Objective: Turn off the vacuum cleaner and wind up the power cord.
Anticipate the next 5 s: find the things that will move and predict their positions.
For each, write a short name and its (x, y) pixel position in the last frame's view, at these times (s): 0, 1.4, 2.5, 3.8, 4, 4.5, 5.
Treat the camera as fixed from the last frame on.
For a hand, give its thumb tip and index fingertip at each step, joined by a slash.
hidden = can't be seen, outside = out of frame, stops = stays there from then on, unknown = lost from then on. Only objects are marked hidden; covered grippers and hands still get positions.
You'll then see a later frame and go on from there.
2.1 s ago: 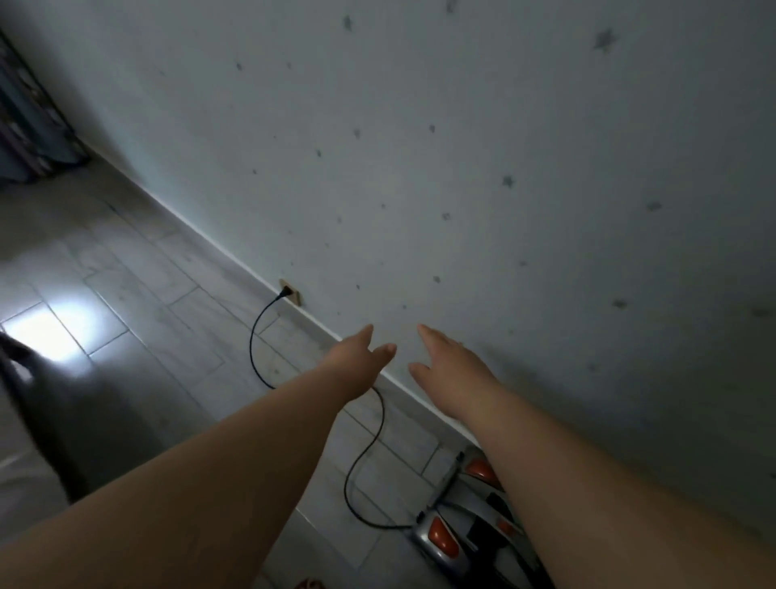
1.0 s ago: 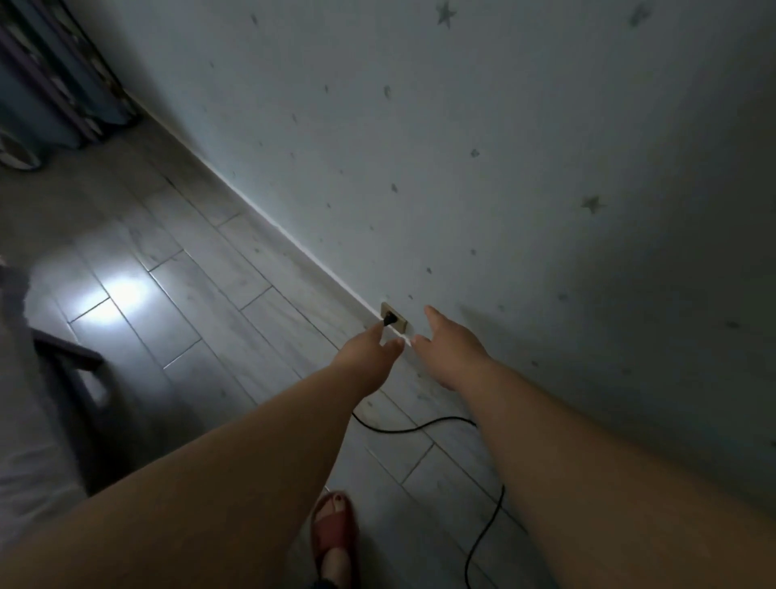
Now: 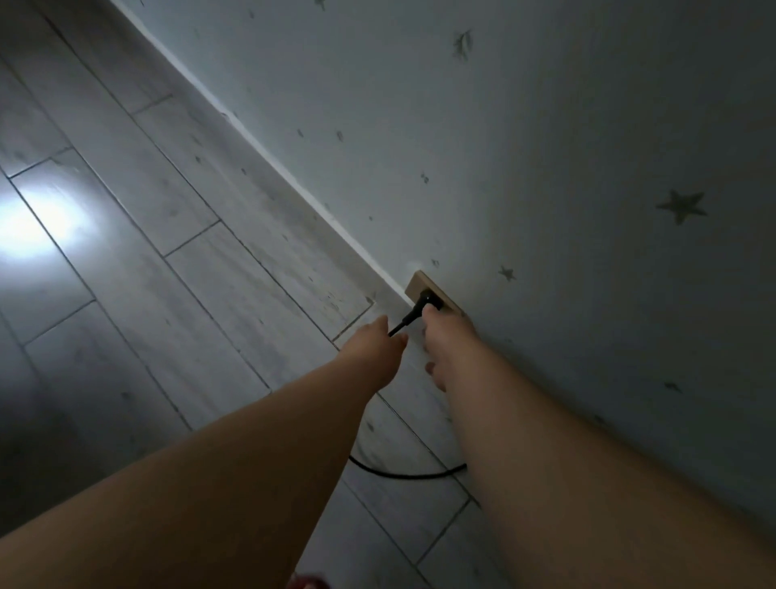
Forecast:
black power plug with cord: (427, 301) (572, 375) hidden outside outside outside outside
left hand: (404, 329)/(386, 322) (563, 459)/(559, 434) unknown
right hand: (426, 309)/(423, 325) (581, 407)/(550, 376) unknown

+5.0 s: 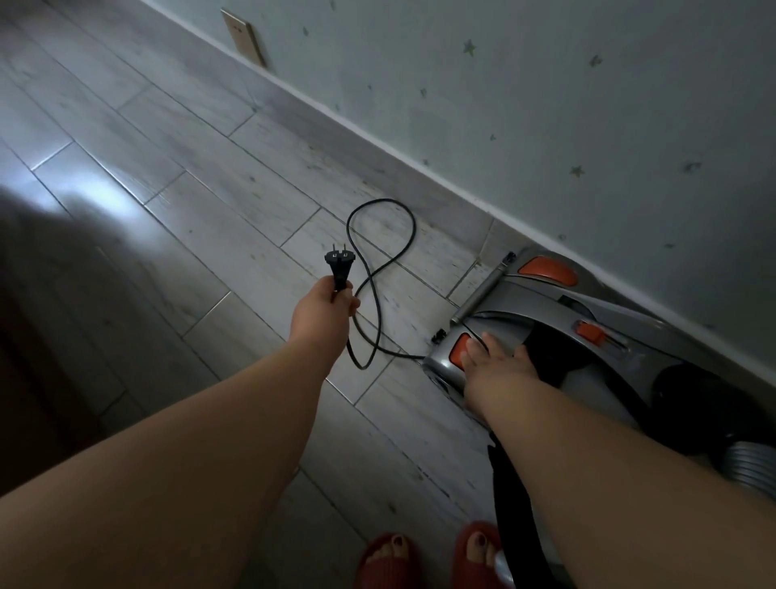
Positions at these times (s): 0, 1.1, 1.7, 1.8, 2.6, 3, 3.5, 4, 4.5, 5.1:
black power plug with cord: (339, 264) (376, 276) hidden hidden hidden hidden hidden hidden hidden hidden
grey and orange canister vacuum cleaner: (584, 376) (584, 376) (584, 376) (584, 376) (584, 376) (584, 379) (569, 388) (511, 319) outside outside
left hand: (340, 287)/(349, 284) (380, 297)/(385, 298) (396, 319)/(390, 302) (398, 323)/(391, 307) (548, 389)/(520, 372) (559, 402)/(532, 374) (534, 405)/(518, 377) (456, 341)/(431, 325) outside outside
right hand: (476, 391)/(463, 345) (471, 395)/(461, 345) (481, 394)/(461, 344) (478, 393)/(459, 343) (570, 359)/(564, 299) (583, 355)/(561, 292) (569, 360)/(567, 316) (506, 280)/(510, 225) outside outside

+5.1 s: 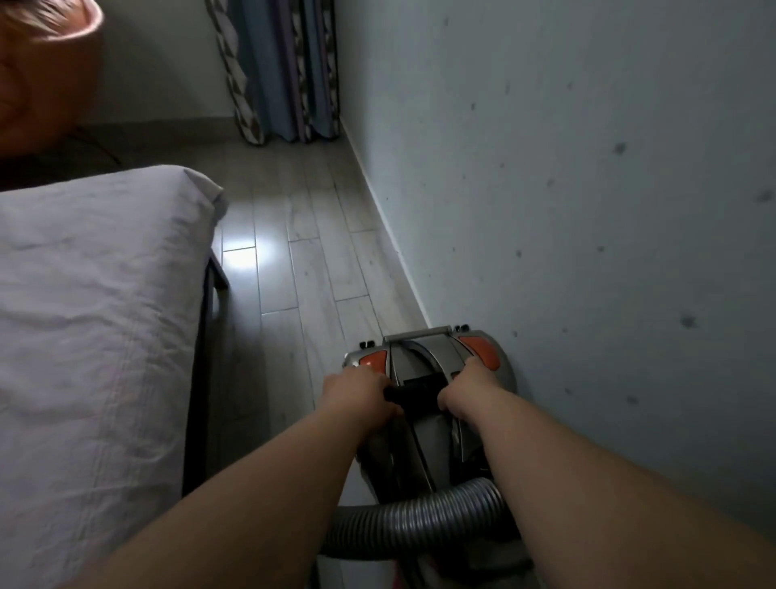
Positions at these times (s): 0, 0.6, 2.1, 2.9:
grey and orange canister vacuum cleaner: (436, 440) (384, 245) (307, 93) (313, 118)
left hand: (401, 401)/(393, 390) (356, 222)/(352, 220) (294, 80)/(294, 83) (304, 109)/(303, 111)
right hand: (440, 402)/(465, 364) (387, 227)/(403, 209) (311, 92)/(323, 90) (317, 117)/(327, 114)

